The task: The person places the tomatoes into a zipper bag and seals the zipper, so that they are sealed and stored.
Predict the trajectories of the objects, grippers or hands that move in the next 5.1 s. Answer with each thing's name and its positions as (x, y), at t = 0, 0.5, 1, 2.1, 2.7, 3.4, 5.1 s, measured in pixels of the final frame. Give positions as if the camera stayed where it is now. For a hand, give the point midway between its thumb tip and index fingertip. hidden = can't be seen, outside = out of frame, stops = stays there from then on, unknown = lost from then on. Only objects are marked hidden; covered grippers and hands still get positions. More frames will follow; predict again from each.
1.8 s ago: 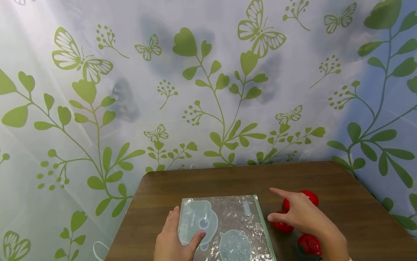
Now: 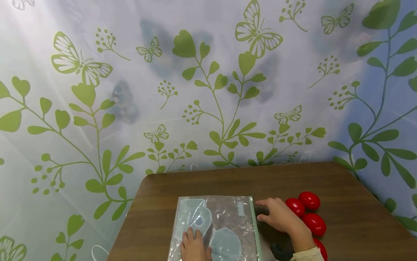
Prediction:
clear zipper bag with blue print: (216, 231) (212, 230) (212, 230) (209, 231) (206, 228) stops
left hand: (208, 242) (203, 241) (203, 242) (200, 238) (215, 237) (247, 244) (247, 255)
right hand: (259, 213) (257, 215) (253, 216) stops

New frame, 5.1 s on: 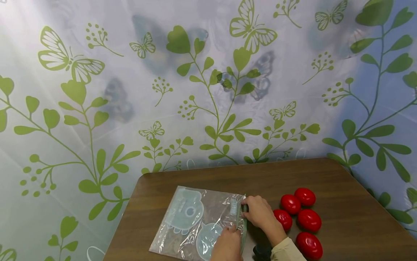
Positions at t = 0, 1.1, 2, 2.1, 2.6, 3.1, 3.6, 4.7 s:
left hand: (243, 248) (236, 233) (234, 234) (233, 232) (233, 233) (236, 238) stops
right hand: (245, 211) (245, 212) (259, 218) (264, 219) (288, 223) (313, 233) (329, 242) (321, 244)

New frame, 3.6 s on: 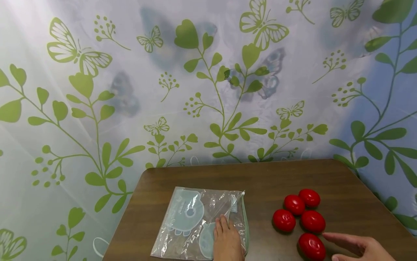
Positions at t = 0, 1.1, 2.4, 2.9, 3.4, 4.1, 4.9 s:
red tomato: (311, 246) (312, 247) (309, 239) (299, 229) (286, 223) (263, 215) (244, 221)
right hand: (333, 245) (325, 247) (321, 239) (310, 230) (296, 223) (270, 214) (250, 220)

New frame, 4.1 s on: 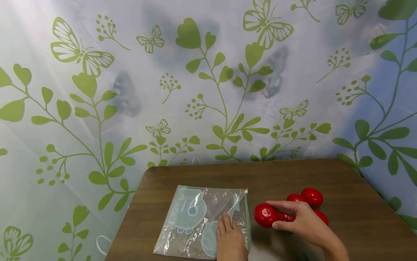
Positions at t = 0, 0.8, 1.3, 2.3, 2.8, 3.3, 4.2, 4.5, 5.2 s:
red tomato: (266, 215) (247, 221) (242, 222) (229, 222) (226, 222) (221, 225) stops
left hand: (241, 235) (241, 235) (241, 233) (241, 221) (241, 222) (240, 220) (238, 219) (237, 219) (239, 222)
right hand: (273, 214) (253, 219) (246, 222) (240, 225) (238, 224) (236, 226) (275, 216) (291, 214) (325, 219)

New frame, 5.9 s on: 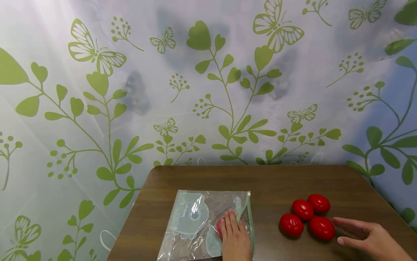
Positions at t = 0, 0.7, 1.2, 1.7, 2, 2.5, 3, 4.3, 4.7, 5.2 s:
red tomato: (322, 228) (322, 227) (323, 229) (322, 231) (318, 232) (304, 230) (286, 228) (247, 230) (244, 231) (234, 232)
right hand: (339, 229) (333, 228) (332, 230) (332, 231) (329, 231) (316, 229) (297, 227) (253, 230) (249, 231) (248, 231)

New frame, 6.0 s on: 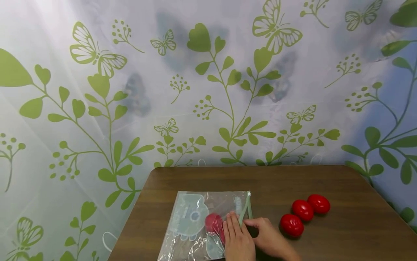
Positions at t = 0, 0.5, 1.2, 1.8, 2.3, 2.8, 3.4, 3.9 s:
right hand: (243, 233) (267, 226) (311, 222) (340, 219) (350, 215) (342, 208) (332, 204) (328, 203)

